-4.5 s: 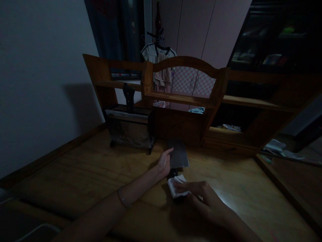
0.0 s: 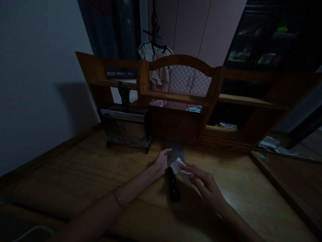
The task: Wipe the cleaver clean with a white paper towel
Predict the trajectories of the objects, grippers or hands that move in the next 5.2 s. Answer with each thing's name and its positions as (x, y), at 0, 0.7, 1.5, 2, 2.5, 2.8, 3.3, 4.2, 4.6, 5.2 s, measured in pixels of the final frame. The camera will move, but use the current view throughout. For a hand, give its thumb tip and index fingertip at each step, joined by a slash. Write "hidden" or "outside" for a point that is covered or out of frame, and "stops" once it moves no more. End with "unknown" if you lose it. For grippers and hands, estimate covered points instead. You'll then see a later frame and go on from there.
white paper towel: (180, 169) (171, 179) (181, 176) (170, 180) (170, 192) (175, 199) (177, 166) (172, 178) stops
right hand: (190, 176)/(181, 170) (180, 192)/(170, 184) (189, 180)/(181, 177) (179, 195)/(167, 184) (182, 205)/(170, 204) (185, 205)/(177, 210) (181, 186)/(172, 171) (176, 198)/(166, 181) (177, 194)/(168, 173) (181, 192)/(170, 181)

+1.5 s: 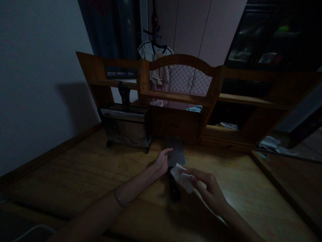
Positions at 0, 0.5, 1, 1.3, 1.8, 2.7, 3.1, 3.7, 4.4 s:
white paper towel: (182, 176) (170, 179) (171, 191) (176, 198) (177, 166) (172, 178) (171, 178) (171, 180) (182, 170)
right hand: (190, 180)/(181, 177) (179, 195)/(167, 183) (183, 204)/(170, 203) (185, 205)/(177, 209) (181, 185)/(172, 171) (176, 197)/(166, 181) (177, 194)/(169, 173) (181, 192)/(170, 181) (191, 178)/(181, 173)

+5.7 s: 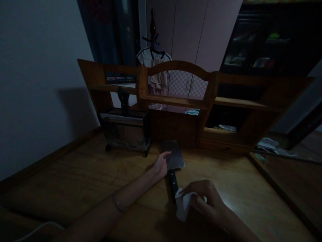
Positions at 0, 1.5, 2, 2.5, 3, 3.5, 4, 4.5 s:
white paper towel: (183, 204) (180, 200) (170, 178) (175, 175) (181, 172) (171, 182) (183, 203) (169, 180)
right hand: (191, 192)/(180, 194) (183, 204)/(179, 208) (178, 193)/(169, 180) unknown

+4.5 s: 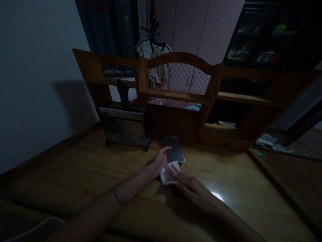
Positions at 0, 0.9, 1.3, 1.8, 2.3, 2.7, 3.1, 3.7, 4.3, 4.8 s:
white paper towel: (170, 173) (185, 188) (183, 163) (172, 172) (171, 171) (171, 171) (171, 171) (171, 171) (175, 189) (172, 167)
right hand: (178, 186)/(167, 174) (191, 182)/(190, 193) (191, 167)/(184, 155) (179, 184)/(170, 172) (179, 184)/(171, 169) (178, 184)/(170, 170) (178, 184)/(171, 169) (178, 184)/(171, 170) (184, 194)/(176, 198) (180, 182)/(171, 168)

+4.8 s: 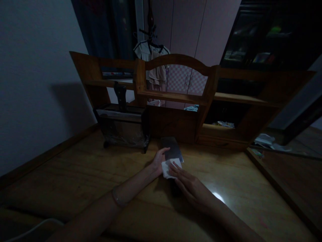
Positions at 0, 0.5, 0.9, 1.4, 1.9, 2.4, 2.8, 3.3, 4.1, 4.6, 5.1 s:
white paper towel: (171, 168) (169, 182) (172, 190) (178, 161) (169, 175) (169, 173) (170, 175) (170, 175) (169, 187) (173, 165) (169, 185)
right hand: (178, 184)/(169, 170) (180, 189)/(169, 182) (182, 193)/(176, 199) (188, 172)/(180, 167) (174, 189)/(166, 176) (175, 186)/(168, 170) (177, 187)/(165, 177) (177, 187)/(167, 175) (176, 200)/(168, 203) (182, 181)/(173, 173) (175, 193)/(165, 196)

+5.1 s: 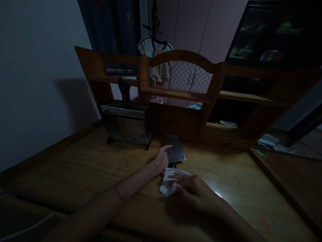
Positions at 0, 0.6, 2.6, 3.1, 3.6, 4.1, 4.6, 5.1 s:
white paper towel: (172, 182) (183, 159) (166, 176) (164, 186) (169, 186) (171, 183) (171, 168) (167, 172)
right hand: (178, 189)/(168, 191) (192, 166)/(184, 166) (176, 193)/(164, 179) (175, 209)/(160, 209) (181, 202)/(171, 205) (183, 195)/(174, 195) (183, 186)/(173, 175) (178, 188)/(167, 175)

